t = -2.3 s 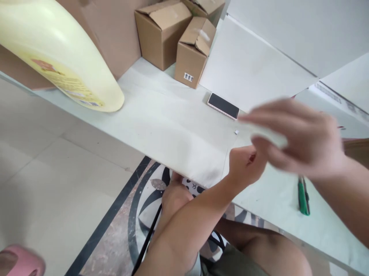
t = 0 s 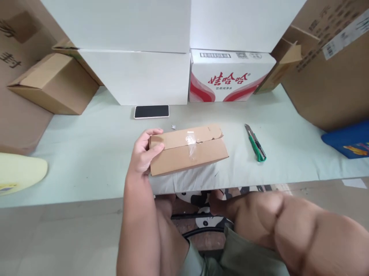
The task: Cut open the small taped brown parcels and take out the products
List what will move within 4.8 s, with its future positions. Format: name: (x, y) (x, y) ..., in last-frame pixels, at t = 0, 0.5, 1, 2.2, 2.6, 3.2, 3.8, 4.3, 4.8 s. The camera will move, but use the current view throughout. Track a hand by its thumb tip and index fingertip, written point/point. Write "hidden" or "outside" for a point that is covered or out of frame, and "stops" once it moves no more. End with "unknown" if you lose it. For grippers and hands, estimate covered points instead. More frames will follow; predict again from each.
small taped brown parcel: (188, 149) (205, 140) (216, 141) (218, 143) stops
green utility knife: (255, 143) (255, 143) (255, 143) hidden (260, 130) (292, 138) (288, 136) (312, 138) (275, 138)
left hand: (166, 145)/(160, 134) (185, 135)/(179, 127) (196, 135)/(189, 127) unknown

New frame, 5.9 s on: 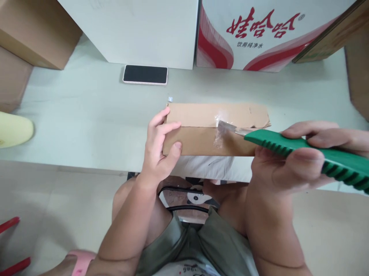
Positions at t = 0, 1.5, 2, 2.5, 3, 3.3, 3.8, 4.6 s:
green utility knife: (297, 152) (295, 138) (300, 132) (297, 131) (297, 132) (297, 133) (297, 139) (296, 143)
left hand: (181, 145)/(181, 126) (183, 147)/(180, 125) (182, 147)/(180, 126) (182, 147)/(181, 125) (181, 145)/(180, 125) (182, 150)/(172, 118) (184, 148)/(166, 125) (180, 150)/(170, 125)
right hand: (336, 150)/(310, 141) (312, 121)/(300, 138) (316, 122)/(316, 134) (302, 119)/(317, 124) (299, 119)/(297, 124) (308, 123)/(305, 131) (337, 131)/(313, 149) (314, 128)/(306, 147)

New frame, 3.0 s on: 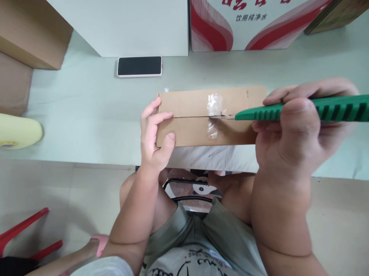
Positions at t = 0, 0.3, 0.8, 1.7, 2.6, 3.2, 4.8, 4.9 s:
small taped brown parcel: (211, 117) (213, 117) (212, 116) (212, 116) (213, 124) (207, 134) (215, 152) (215, 153)
green utility knife: (294, 111) (297, 114) (299, 121) (294, 124) hidden (268, 127) (296, 126) (296, 126)
left hand: (174, 137)/(172, 116) (175, 142)/(161, 109) (176, 140)/(158, 117) (173, 142)/(161, 116) (172, 152)/(155, 131) (152, 158)/(166, 145) (144, 171)/(157, 148) (145, 171)/(162, 146)
right hand: (297, 95)/(297, 102) (312, 101)/(308, 111) (350, 109)/(319, 132) (318, 105)/(309, 129) unknown

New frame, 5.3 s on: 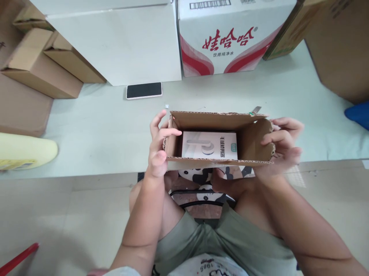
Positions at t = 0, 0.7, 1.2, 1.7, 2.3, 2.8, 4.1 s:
small taped brown parcel: (218, 140) (219, 136) (230, 138) (233, 138) (238, 134) (242, 134) (243, 138)
left hand: (164, 156)/(179, 137) (167, 163)/(178, 131) (173, 173)/(184, 167) (171, 176)/(179, 170) (172, 172)/(180, 168) (174, 170)/(180, 167) (182, 170)/(183, 148)
right hand: (300, 153)/(258, 146) (278, 134)/(257, 137) (224, 159)/(215, 163) (218, 153)/(209, 149) (204, 144)/(219, 149) (207, 139)/(214, 144) (216, 160)/(200, 155)

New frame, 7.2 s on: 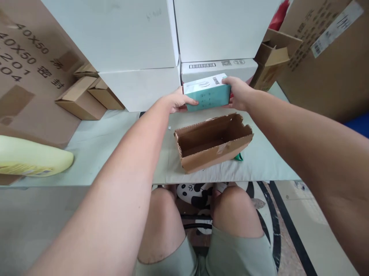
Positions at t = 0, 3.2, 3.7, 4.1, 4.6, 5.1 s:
small taped brown parcel: (212, 143) (258, 101) (238, 79) (231, 73) (95, 124) (95, 124)
white and teal product box: (206, 93) (221, 79) hidden hidden hidden hidden
left hand: (195, 101)/(191, 88) (164, 126)/(177, 126) (167, 126)/(179, 126) (170, 122)/(181, 124) (149, 129)/(161, 132) (101, 138)/(114, 141)
right hand: (220, 82)/(222, 83) (278, 123)/(318, 112) (256, 97)/(299, 94) (243, 99)/(253, 93) (205, 112)/(207, 115) (118, 118)/(107, 112)

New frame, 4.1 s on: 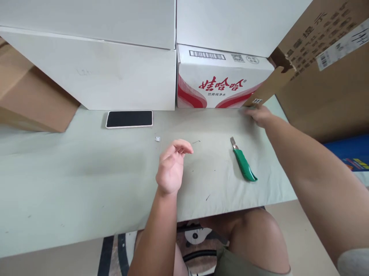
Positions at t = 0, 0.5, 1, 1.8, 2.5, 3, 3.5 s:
green utility knife: (243, 161) (243, 161) (243, 161) (243, 161) (240, 157) (262, 163) (350, 181)
small taped brown parcel: (35, 90) (35, 90) (35, 90) (46, 119) (199, 173) (214, 174) (222, 176)
left hand: (174, 155)/(189, 154) (133, 172)/(157, 170) (3, 203)/(48, 199) outside (167, 163)/(171, 158) (202, 158)/(200, 156) (202, 161)/(203, 160)
right hand: (246, 106)/(255, 100) (210, 124)/(212, 127) (64, 127)/(36, 114) (50, 155)/(18, 134) (237, 165)/(241, 153) (266, 167)/(266, 162) outside/(333, 189)

